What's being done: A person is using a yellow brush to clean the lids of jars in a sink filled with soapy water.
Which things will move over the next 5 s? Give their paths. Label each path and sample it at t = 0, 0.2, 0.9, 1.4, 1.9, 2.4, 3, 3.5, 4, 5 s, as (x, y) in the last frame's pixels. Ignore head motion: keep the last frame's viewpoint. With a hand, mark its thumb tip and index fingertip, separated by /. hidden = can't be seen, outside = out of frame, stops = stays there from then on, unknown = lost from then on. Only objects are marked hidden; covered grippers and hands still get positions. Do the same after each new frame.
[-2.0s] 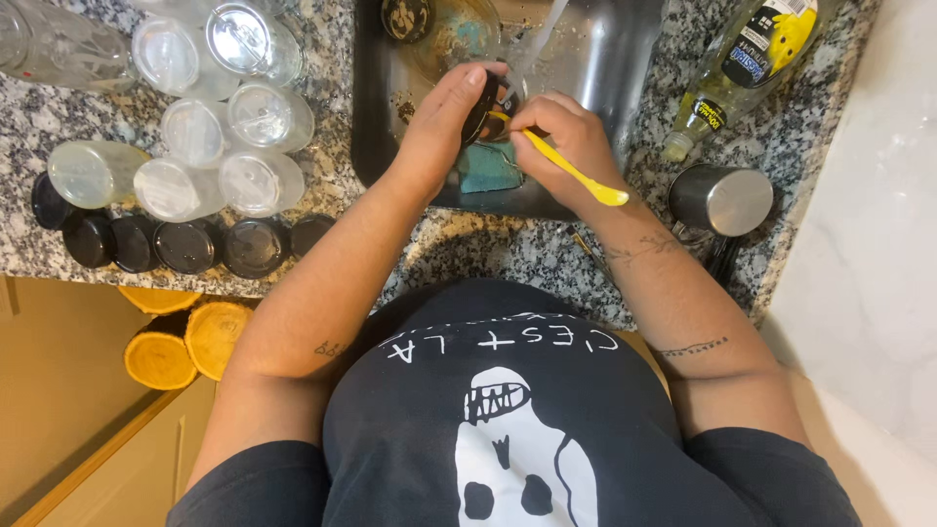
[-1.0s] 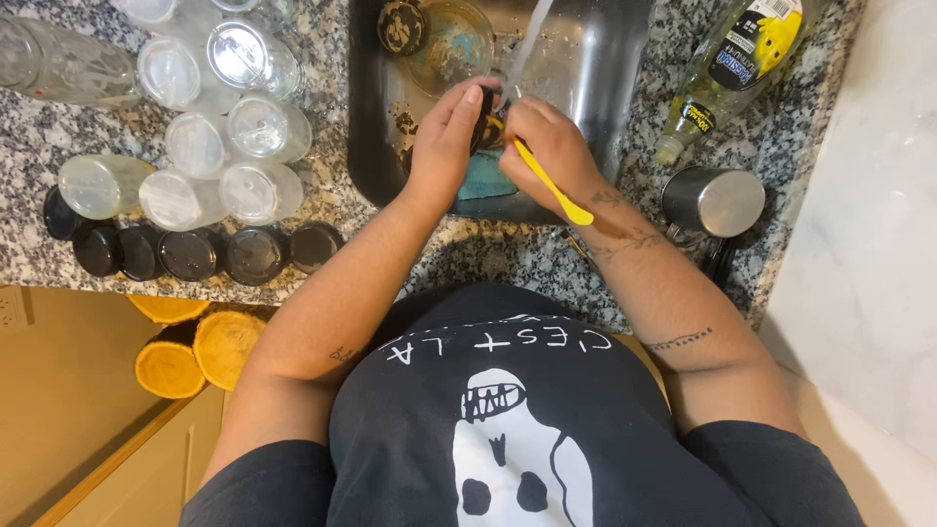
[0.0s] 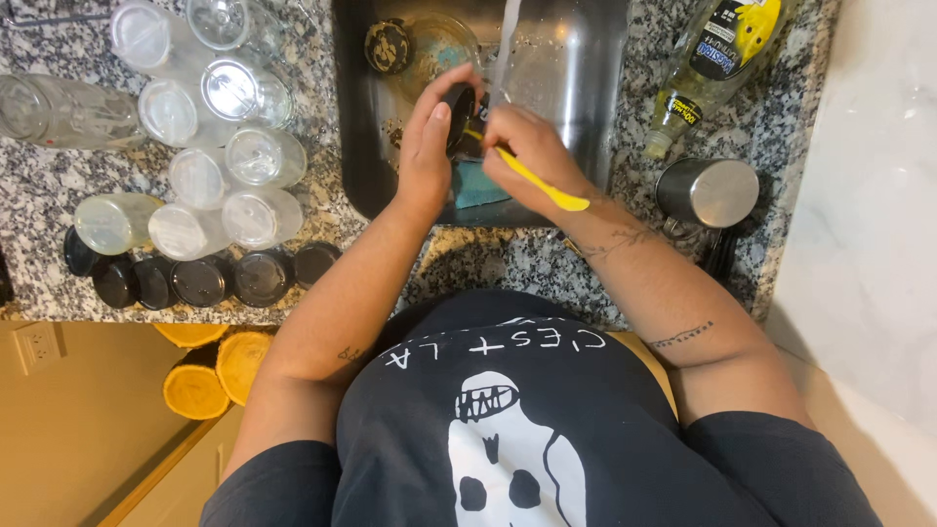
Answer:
yellow brush: (527, 173) (532, 164) (563, 151) (586, 148) (561, 150) (514, 176) (509, 182) (501, 196) (493, 188) (507, 174)
black jar lid: (457, 116) (457, 119) (448, 109) (485, 86) (450, 113) (440, 130) (448, 129) (447, 128) (439, 129) (439, 134)
left hand: (445, 106)/(471, 71) (443, 108)/(469, 75) (433, 84)/(447, 71) (478, 40)/(504, 51) (446, 86)/(447, 81) (413, 109)/(440, 89) (424, 112)/(448, 91) (423, 112)/(442, 88) (416, 115)/(440, 92) (412, 115)/(441, 95)
right hand: (493, 151)/(495, 150) (492, 151)/(495, 147) (502, 130)/(503, 128) (542, 123)/(540, 120) (524, 135)/(524, 127) (475, 152)/(475, 150) (471, 142)/(478, 145) (466, 137)/(473, 146) (463, 139)/(473, 149) (470, 147)/(477, 143)

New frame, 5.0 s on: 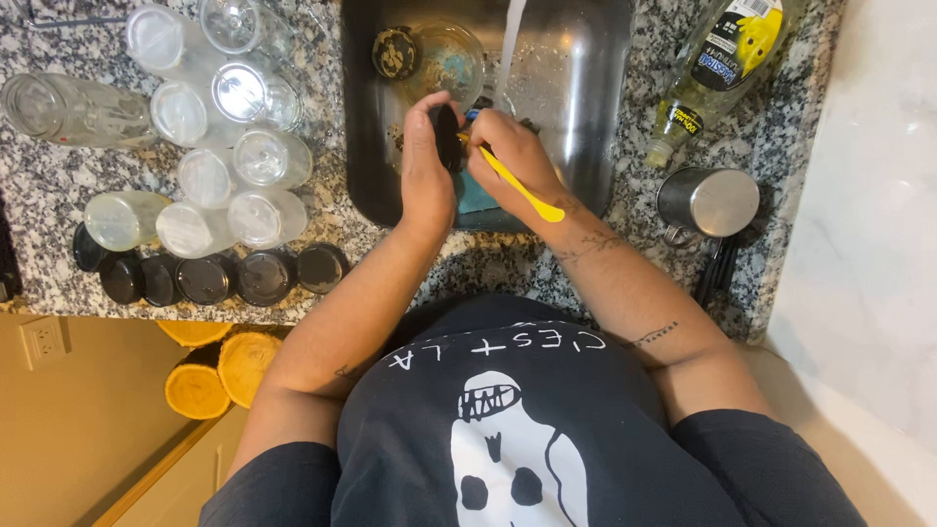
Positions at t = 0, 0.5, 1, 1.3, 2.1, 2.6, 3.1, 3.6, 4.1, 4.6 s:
yellow brush: (511, 179) (519, 188) (519, 191) (514, 191) (589, 148) (555, 119) (539, 164) (524, 177) (525, 181) (519, 185)
black jar lid: (445, 138) (442, 141) (455, 133) (448, 129) (488, 100) (435, 117) (445, 128) (452, 127) stops
left hand: (419, 118)/(448, 99) (419, 118)/(445, 95) (441, 105)/(464, 106) (428, 105)/(457, 102) (486, 73)/(505, 81) (424, 100)/(441, 78) (430, 103)/(458, 94) (440, 93)/(463, 94) (444, 95)/(466, 95) (440, 104)/(463, 101)
right hand: (475, 152)/(482, 147) (476, 164)/(479, 155) (471, 175)/(473, 167) (462, 173)/(465, 168) (551, 130)/(552, 126) (525, 95)/(513, 80) (487, 142)/(484, 137) (479, 159)/(476, 154) (480, 160)/(480, 153) (482, 166)/(487, 163)

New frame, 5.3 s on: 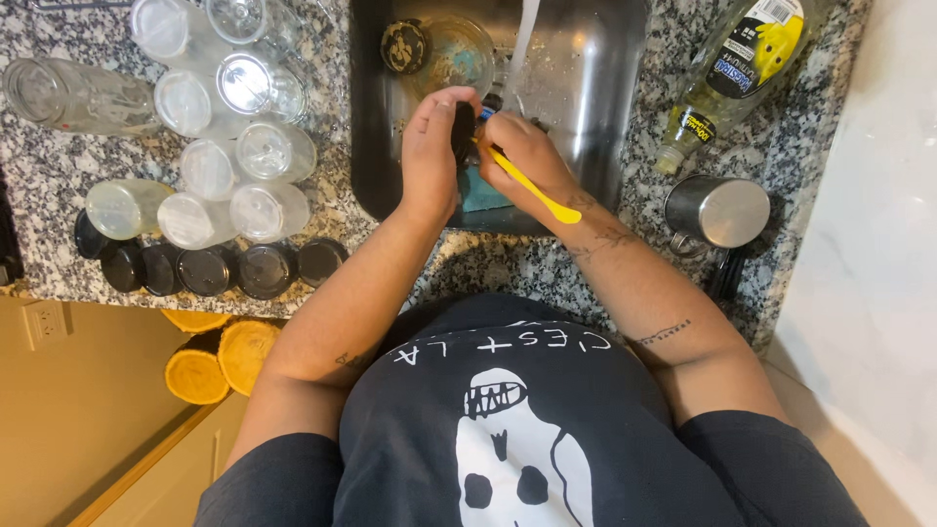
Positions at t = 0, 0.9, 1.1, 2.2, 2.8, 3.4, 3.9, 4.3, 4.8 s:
left hand: (450, 102)/(474, 98) (450, 104)/(475, 101) (453, 109)/(477, 103) (414, 105)/(465, 107) (423, 113)/(449, 102) (437, 111)/(459, 106) (432, 114)/(454, 108) stops
right hand: (485, 150)/(487, 148) (486, 152)/(488, 149) (488, 154)/(490, 147) (478, 157)/(481, 156) (489, 154)/(490, 152) (490, 159)/(490, 161) (494, 160)/(492, 160) (486, 171)/(483, 172) (484, 177)/(483, 177)

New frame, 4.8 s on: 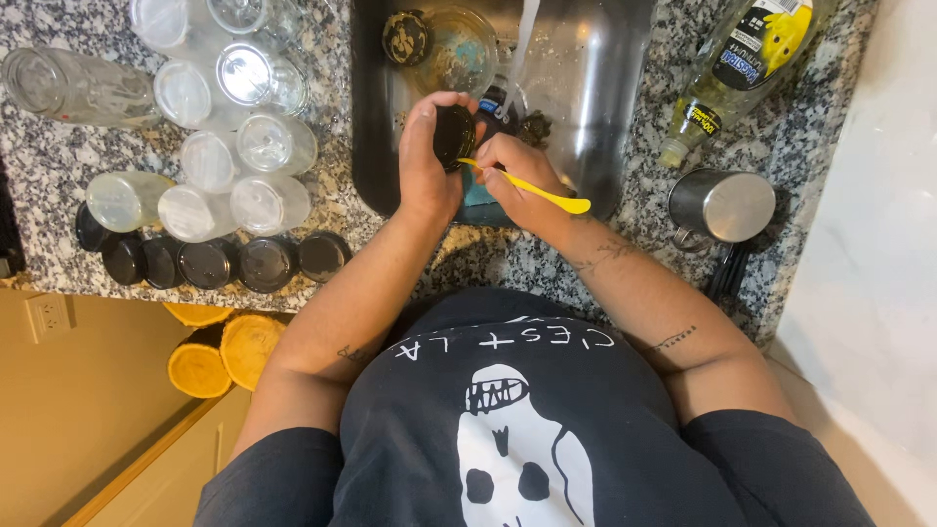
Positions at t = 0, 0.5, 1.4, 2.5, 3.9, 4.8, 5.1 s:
yellow brush: (526, 186) (525, 183) (523, 186) (526, 191) (636, 25) (629, 5) (512, 193)
black jar lid: (454, 138) (448, 139) (458, 140) (456, 145) (485, 112) (439, 141) (458, 208)
left hand: (431, 110)/(451, 102) (425, 112)/(449, 100) (425, 114)/(474, 109) (427, 123)/(470, 117) (501, 123)/(479, 79) (460, 165)/(419, 109) (462, 230)/(456, 201)
right hand: (486, 172)/(484, 172) (488, 161)/(482, 157) (484, 155)/(484, 159) (469, 165)/(473, 177) (580, 21)/(567, 39) outside/(551, 20) (483, 219)/(503, 226)

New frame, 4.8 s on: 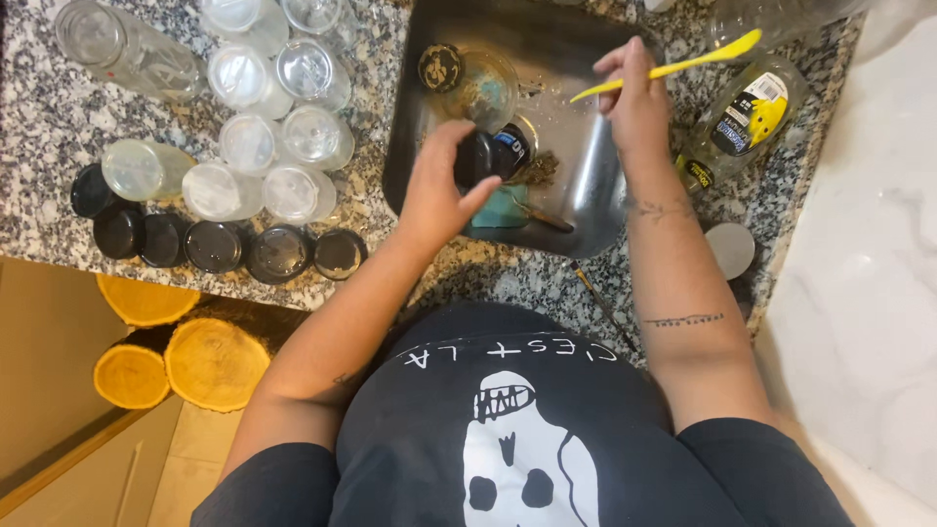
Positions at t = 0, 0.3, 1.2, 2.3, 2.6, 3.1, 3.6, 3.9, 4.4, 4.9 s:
yellow brush: (666, 70) (535, 216) (521, 228) (483, 236) (484, 237) (485, 236) (484, 240) (492, 229) (488, 250) (482, 254)
black jar lid: (474, 160) (474, 227) (370, 247) (151, 243) (157, 242) (157, 237) stops
left hand: (498, 182)/(469, 126) (482, 244)/(477, 217) (391, 278)/(369, 225) (179, 269)/(141, 227) (181, 273)/(137, 226) (174, 269)/(128, 225) (221, 290)/(228, 279) (317, 285)/(324, 278) (425, 275)/(418, 264) (425, 289)/(423, 280)
right hand: (631, 44)/(597, 72) (506, 236)/(520, 245) (482, 214)/(483, 208) (462, 207)/(472, 202) (459, 206)/(472, 206) (463, 207)/(474, 205) (457, 206)/(461, 209) (467, 211)/(469, 197) (456, 229)/(447, 227) (448, 236)/(440, 233)

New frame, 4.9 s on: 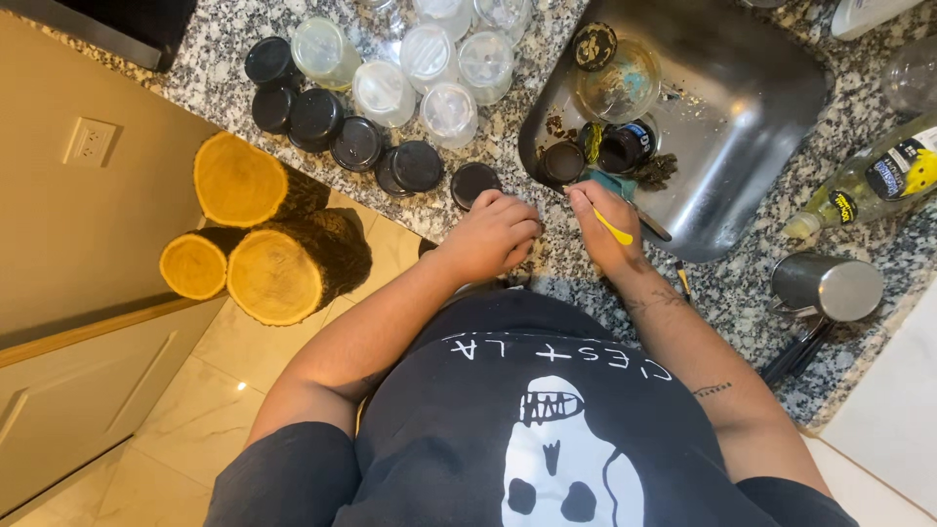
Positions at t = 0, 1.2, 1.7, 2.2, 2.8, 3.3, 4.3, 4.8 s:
yellow brush: (603, 220) (611, 215) (611, 216) (662, 223) (639, 238) (638, 236) (663, 210) (714, 196)
black and yellow-green jar lid: (591, 143) (591, 143) (591, 143) (591, 143) (586, 145) (611, 98) (626, 187) (615, 178)
left hand: (533, 240)/(532, 232) (535, 226)/(544, 202) (541, 213)/(546, 194) (537, 215)/(546, 191) (592, 136)/(571, 120) (591, 97)/(587, 95) (611, 214)/(643, 153) (628, 206)/(625, 156)
right hand: (577, 192)/(566, 189) (591, 183)/(572, 187) (590, 181)/(569, 187) (637, 194)/(625, 195) (625, 210)/(623, 217) (627, 207)/(626, 219) (624, 207)/(652, 171) (703, 161)/(678, 161)

